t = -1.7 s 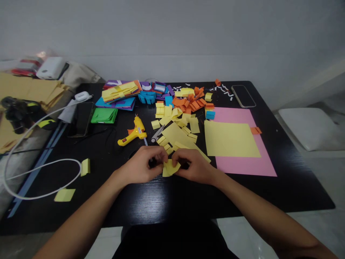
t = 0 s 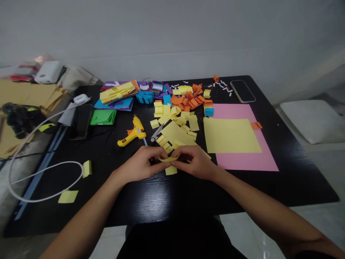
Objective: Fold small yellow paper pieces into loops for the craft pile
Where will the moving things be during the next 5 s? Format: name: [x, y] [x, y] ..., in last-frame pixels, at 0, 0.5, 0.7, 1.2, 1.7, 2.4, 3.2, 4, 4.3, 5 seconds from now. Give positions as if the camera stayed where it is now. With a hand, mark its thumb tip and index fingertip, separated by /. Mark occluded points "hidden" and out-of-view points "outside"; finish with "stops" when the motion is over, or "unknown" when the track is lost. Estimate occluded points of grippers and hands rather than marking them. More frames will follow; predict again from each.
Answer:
small yellow folded paper: [170, 164] [171, 156] [171, 156] [171, 156] [170, 154] [171, 153] [172, 149] [173, 155] [170, 151] [170, 157]
left hand: [170, 164]/[166, 164] [168, 155]/[168, 150] [169, 155]/[169, 149] [171, 157]/[169, 149] [170, 155]/[168, 146] [170, 156]/[167, 146] [167, 149]/[168, 141] [172, 156]/[170, 148] [171, 153]/[168, 148] [169, 152]/[168, 151]
right hand: [171, 164]/[173, 162] [171, 157]/[174, 149] [171, 158]/[172, 151] [170, 156]/[173, 154] [171, 156]/[172, 152] [172, 157]/[173, 148] [177, 144]/[177, 142] [172, 150]/[174, 154] [172, 150]/[174, 150] [171, 155]/[172, 154]

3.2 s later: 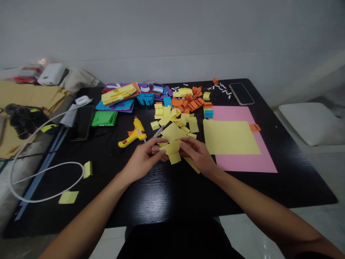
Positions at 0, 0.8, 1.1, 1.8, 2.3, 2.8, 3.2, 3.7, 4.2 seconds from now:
small yellow folded paper: [172, 150] [173, 156] [171, 152] [170, 159] stops
left hand: [168, 150]/[168, 143] [172, 157]/[170, 149] [171, 154]/[168, 149] [170, 153]/[169, 152] [168, 154]/[170, 155] [170, 155]/[170, 152] [170, 154]/[170, 155] stops
right hand: [177, 145]/[177, 144] [172, 151]/[174, 155] [172, 151]/[174, 152] [171, 157]/[172, 155] [175, 155]/[173, 154] stops

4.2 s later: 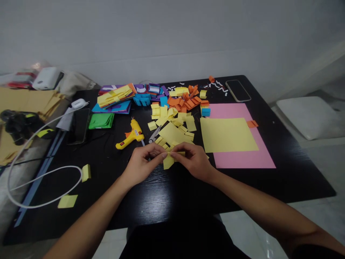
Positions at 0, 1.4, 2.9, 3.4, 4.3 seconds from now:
small yellow folded paper: [169, 158] [168, 155] [168, 158] [168, 160] [168, 165]
right hand: [170, 154]/[170, 154] [169, 157]/[171, 149] [169, 154]/[169, 155] [169, 154]/[168, 157] [169, 158]/[168, 160]

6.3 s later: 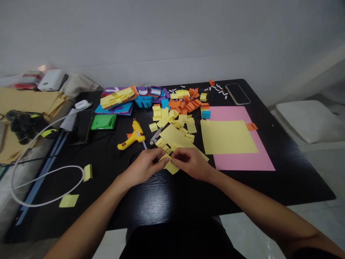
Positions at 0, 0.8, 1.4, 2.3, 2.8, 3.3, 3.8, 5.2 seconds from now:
small yellow folded paper: [170, 164] [168, 151] [168, 158] stops
left hand: [168, 158]/[162, 164] [166, 153]/[165, 151] [169, 156]/[169, 154] [169, 155]/[169, 155] [167, 153]/[167, 153] [169, 154]/[166, 149] [169, 155]/[166, 154] [169, 155]/[170, 154]
right hand: [171, 161]/[171, 163] [170, 158]/[173, 152] [171, 156]/[172, 153] [169, 157]/[171, 155] [174, 153]/[172, 154] [172, 154]/[174, 147] [171, 155]/[174, 152] [170, 156]/[170, 153]

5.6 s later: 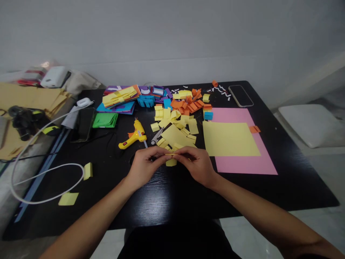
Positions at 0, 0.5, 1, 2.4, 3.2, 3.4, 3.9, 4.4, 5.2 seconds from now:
small yellow folded paper: [171, 159] [172, 159] [172, 158] [171, 147] [169, 150] [169, 151] [167, 156] stops
left hand: [172, 156]/[171, 156] [171, 156]/[171, 156] [171, 157]/[169, 157] [170, 154]/[164, 151] [167, 154]/[169, 146] [166, 154]/[168, 147] [165, 156]/[170, 152] [167, 157]/[172, 155] [166, 157]/[171, 155]
right hand: [172, 156]/[172, 156] [173, 155]/[173, 156] [172, 155]/[173, 155] [174, 155]/[178, 148] [174, 155]/[174, 145] [173, 156]/[172, 146] [172, 155]/[172, 151] stops

